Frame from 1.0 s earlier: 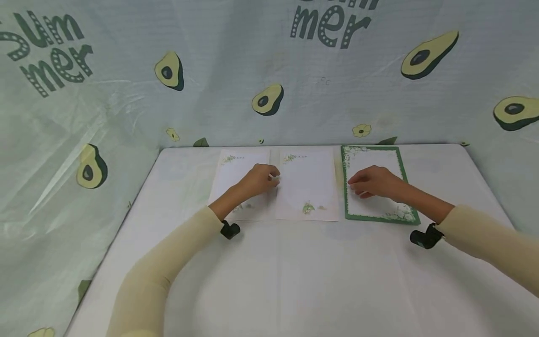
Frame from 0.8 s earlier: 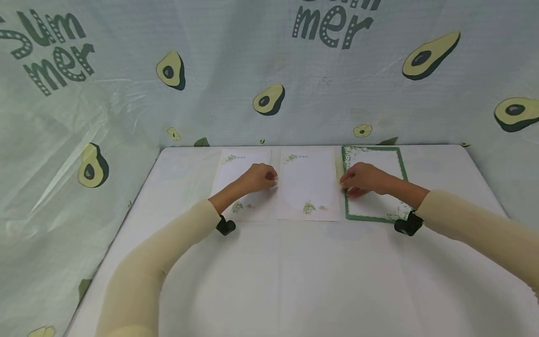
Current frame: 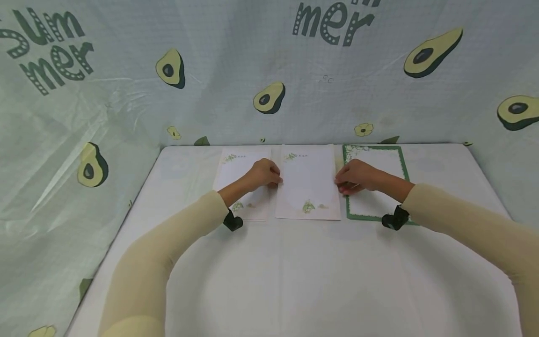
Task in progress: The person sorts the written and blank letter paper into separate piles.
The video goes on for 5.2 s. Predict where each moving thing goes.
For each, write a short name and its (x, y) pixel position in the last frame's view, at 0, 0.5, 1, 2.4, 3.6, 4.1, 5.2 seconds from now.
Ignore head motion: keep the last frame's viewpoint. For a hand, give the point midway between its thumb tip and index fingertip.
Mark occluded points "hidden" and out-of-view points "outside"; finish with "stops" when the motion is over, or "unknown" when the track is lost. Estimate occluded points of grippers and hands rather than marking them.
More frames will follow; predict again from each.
pale pink floral letter paper: (307, 182) (306, 179) (307, 176) (283, 172) (256, 177) (246, 178) (240, 181)
left hand: (278, 178) (278, 175) (276, 170) (252, 168) (226, 174) (217, 176) (212, 177)
right hand: (331, 182) (329, 179) (331, 173) (308, 170) (280, 174) (270, 176) (262, 180)

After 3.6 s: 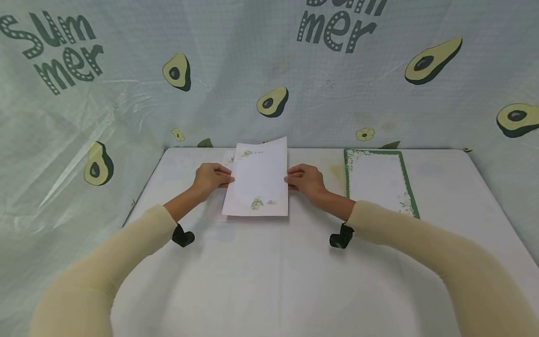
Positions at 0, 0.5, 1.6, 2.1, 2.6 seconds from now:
pale pink floral letter paper: (259, 179) (249, 180) (242, 183) stops
left hand: (228, 176) (219, 177) (214, 178) stops
right hand: (282, 176) (272, 179) (264, 182) stops

